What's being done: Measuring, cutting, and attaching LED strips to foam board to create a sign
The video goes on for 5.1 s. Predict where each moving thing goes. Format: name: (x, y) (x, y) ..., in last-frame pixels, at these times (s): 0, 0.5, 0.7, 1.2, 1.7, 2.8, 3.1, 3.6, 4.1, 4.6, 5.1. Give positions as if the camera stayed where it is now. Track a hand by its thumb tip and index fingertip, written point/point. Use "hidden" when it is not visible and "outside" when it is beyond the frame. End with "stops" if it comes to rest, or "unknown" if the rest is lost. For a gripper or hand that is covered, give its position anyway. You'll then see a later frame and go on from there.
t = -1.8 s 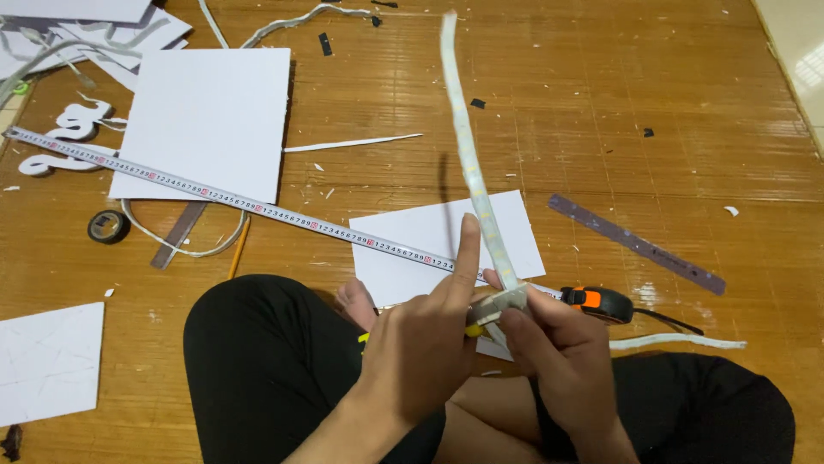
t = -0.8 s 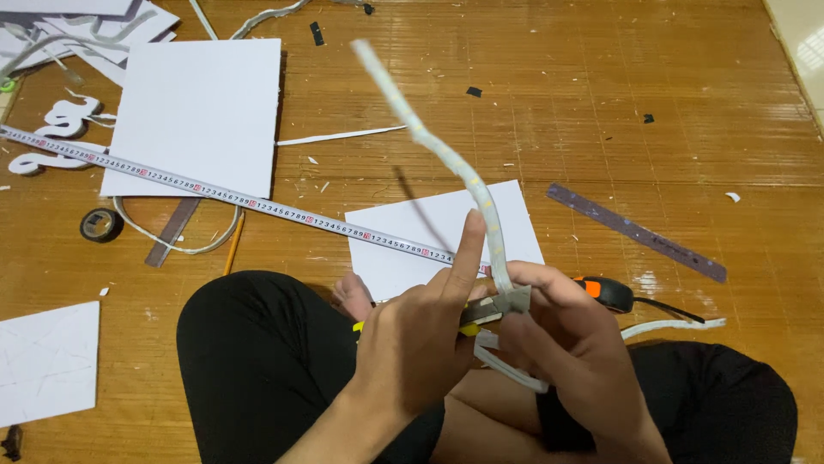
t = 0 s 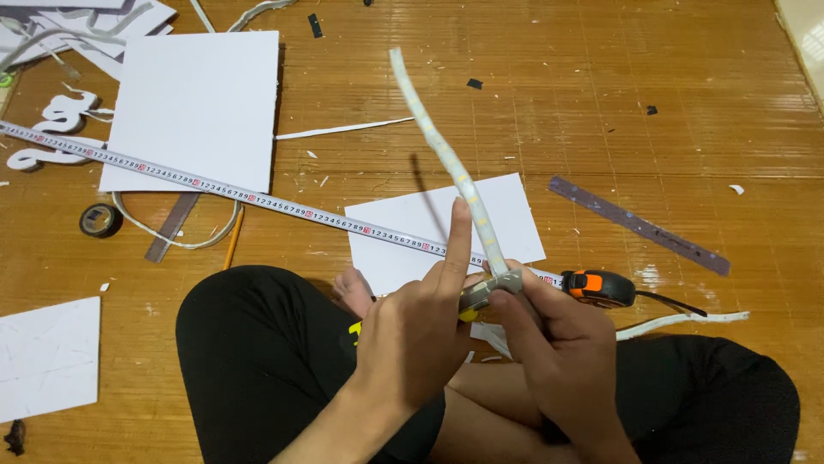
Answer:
yellow utility knife: (466, 307) (464, 304) (464, 303) (465, 301) (466, 305) (460, 300) (458, 298) (457, 300) (459, 305) (458, 305) (421, 281)
left hand: (457, 312)/(461, 212) (462, 304)/(449, 210) (461, 308)/(448, 207) (457, 308)/(482, 211) (454, 313)/(491, 218) (459, 303)/(439, 200) (451, 313)/(437, 199) (449, 314)/(463, 200) (432, 332)/(458, 203) (429, 328)/(453, 208) (467, 274)/(459, 224)
right hand: (499, 300)/(493, 274) (497, 298)/(500, 279) (495, 296)/(496, 279) (497, 298)/(479, 289) (504, 299)/(492, 307) (501, 296)/(504, 272) (504, 294)/(507, 281) (495, 307)/(480, 290) (499, 304)/(475, 271) (492, 302)/(469, 263) (499, 293)/(474, 244)

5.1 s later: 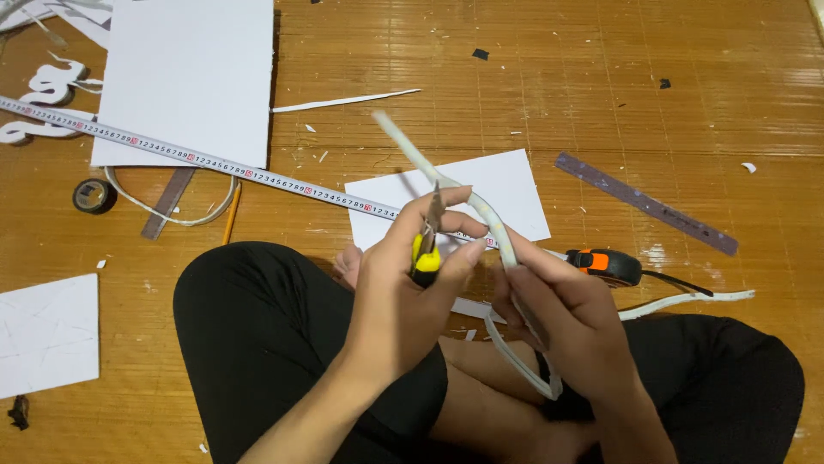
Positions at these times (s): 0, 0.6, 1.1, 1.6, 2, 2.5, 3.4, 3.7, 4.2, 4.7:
yellow utility knife: (426, 258) (430, 260) (425, 256) (438, 259) (468, 283) (469, 285) (473, 287) (478, 288) (449, 267) (437, 272)
left hand: (475, 250)/(468, 198) (477, 252)/(459, 204) (474, 250)/(455, 204) (468, 259)/(457, 190) (467, 302)/(501, 187) (459, 305)/(495, 189) (461, 291)/(498, 204) (480, 280)/(499, 210) (474, 263)/(478, 183) (490, 253)/(473, 198)
right hand: (509, 271)/(482, 220) (493, 270)/(488, 231) (486, 269)/(481, 245) (502, 268)/(489, 242) (512, 286)/(495, 242) (509, 277)/(487, 269) (502, 270)/(501, 297) (504, 271)/(492, 281) (516, 274)/(493, 244) (497, 273)/(490, 231)

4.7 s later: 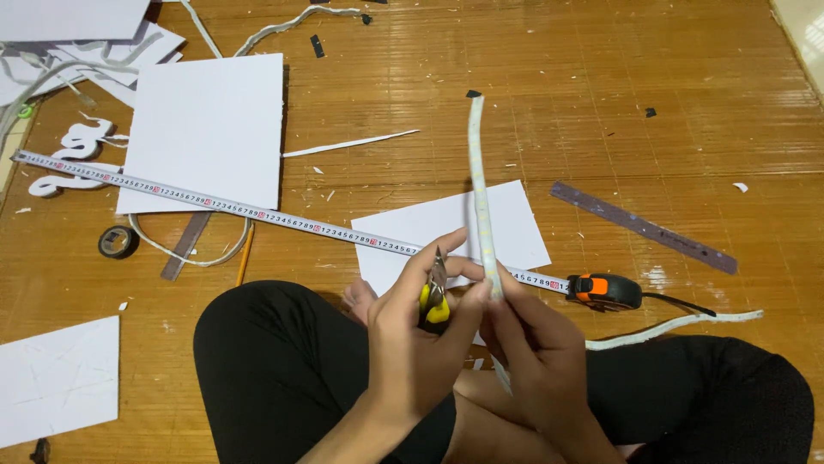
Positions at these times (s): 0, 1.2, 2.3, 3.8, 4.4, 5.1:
yellow utility knife: (434, 305) (398, 283) (462, 309) stops
white LED strip: (496, 294) (491, 298) (503, 268) (480, 276) stops
left hand: (482, 286)/(464, 237) (459, 264)/(437, 230) (463, 310)/(461, 213) (461, 307)/(462, 224) (452, 321)/(463, 216) (448, 332)/(458, 214)
right hand: (492, 303)/(484, 263) (499, 317)/(456, 291) (510, 270)/(477, 246) (485, 301)/(487, 335) (488, 304)/(497, 338) (485, 298)/(487, 334)

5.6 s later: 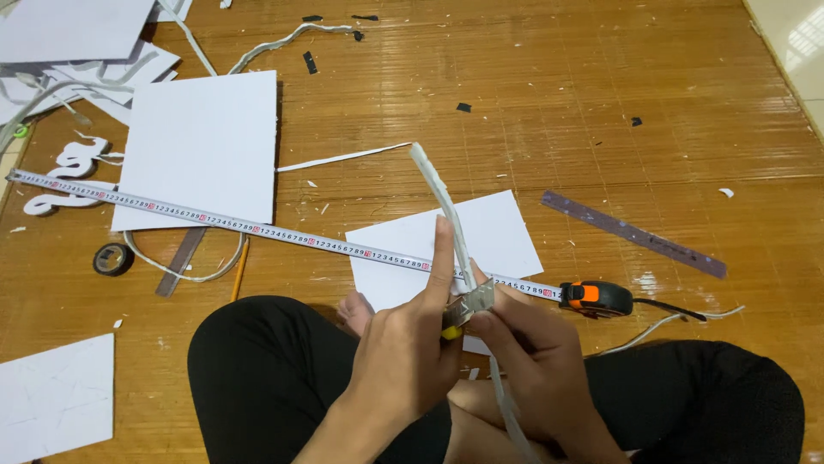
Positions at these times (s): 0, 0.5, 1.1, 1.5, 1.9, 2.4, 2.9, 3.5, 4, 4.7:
left hand: (445, 345)/(442, 226) (446, 348)/(435, 225) (441, 340)/(440, 225) (439, 331)/(441, 230) (441, 326)/(444, 234) (434, 340)/(437, 229) (451, 347)/(452, 234) (443, 358)/(452, 233) (440, 357)/(455, 230) (434, 347)/(446, 236)
right hand: (474, 315)/(480, 342) (476, 319)/(468, 326) (475, 309)/(463, 311) (475, 308)/(469, 320) (470, 309)/(473, 330) (470, 309)/(479, 335) (485, 320)/(463, 312) (483, 317)/(469, 328) (486, 319)/(480, 341) (476, 314)/(463, 331)

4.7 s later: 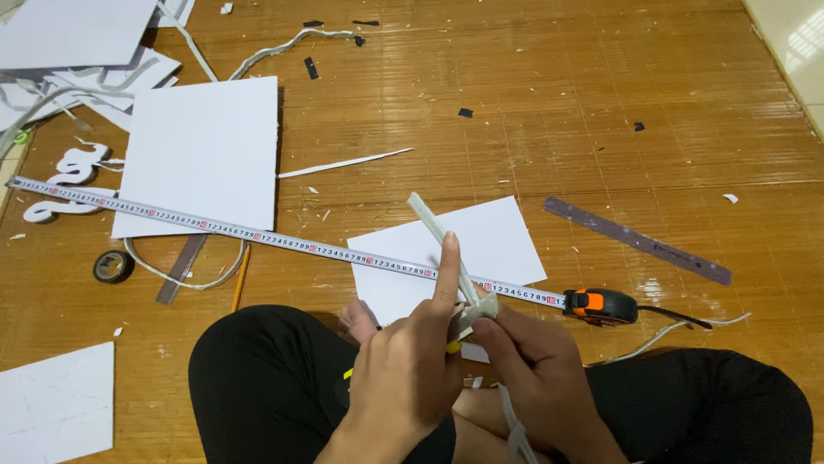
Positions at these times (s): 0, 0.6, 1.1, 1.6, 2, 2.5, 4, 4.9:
yellow utility knife: (453, 339) (450, 335) (452, 339) (452, 338) (426, 328) (363, 302) (440, 337) (443, 338)
white LED strip: (475, 303) (471, 298) (477, 302) (476, 302) (513, 314) (464, 324) (474, 305) (473, 303)
left hand: (439, 360)/(451, 247) (441, 354)/(443, 238) (444, 362)/(443, 237) (443, 363)/(439, 235) (465, 311)/(435, 237) (415, 274)/(408, 267) (454, 335)/(414, 237) (451, 347)/(414, 238)
right hand: (482, 327)/(469, 343) (477, 325)/(469, 323) (480, 328)/(465, 306) (480, 326)/(469, 331) (501, 324)/(483, 286) (463, 343)/(460, 299) (475, 316)/(439, 255) (475, 330)/(439, 303)

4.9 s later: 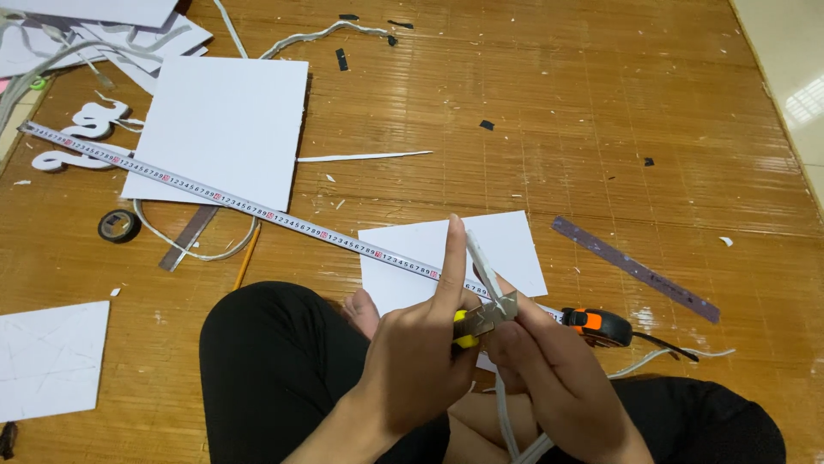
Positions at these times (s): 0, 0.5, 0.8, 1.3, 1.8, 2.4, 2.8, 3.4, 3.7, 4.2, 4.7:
yellow utility knife: (465, 330) (461, 329) (460, 328) (458, 325) (455, 324) (419, 298) (399, 290) (449, 319) stops
white LED strip: (500, 300) (495, 301) (490, 300) (489, 299) (487, 297) (515, 309) (483, 297) (493, 302) stops
left hand: (468, 341)/(451, 231) (456, 342)/(442, 228) (456, 338)/(443, 229) (452, 330)/(452, 230) (454, 334)/(460, 227) (468, 281)/(464, 257) (458, 279)/(437, 257) (457, 322)/(461, 226) (454, 328)/(465, 228) (456, 335)/(467, 229) (467, 332)/(471, 232)
right hand: (500, 325)/(464, 296) (496, 324)/(467, 283) (496, 325)/(482, 320) (490, 318)/(486, 322) (489, 318)/(497, 294) (492, 306)/(498, 263) (483, 315)/(480, 272) (481, 313)/(465, 269) (479, 321)/(469, 298) (490, 321)/(477, 285) (479, 324)/(465, 294)

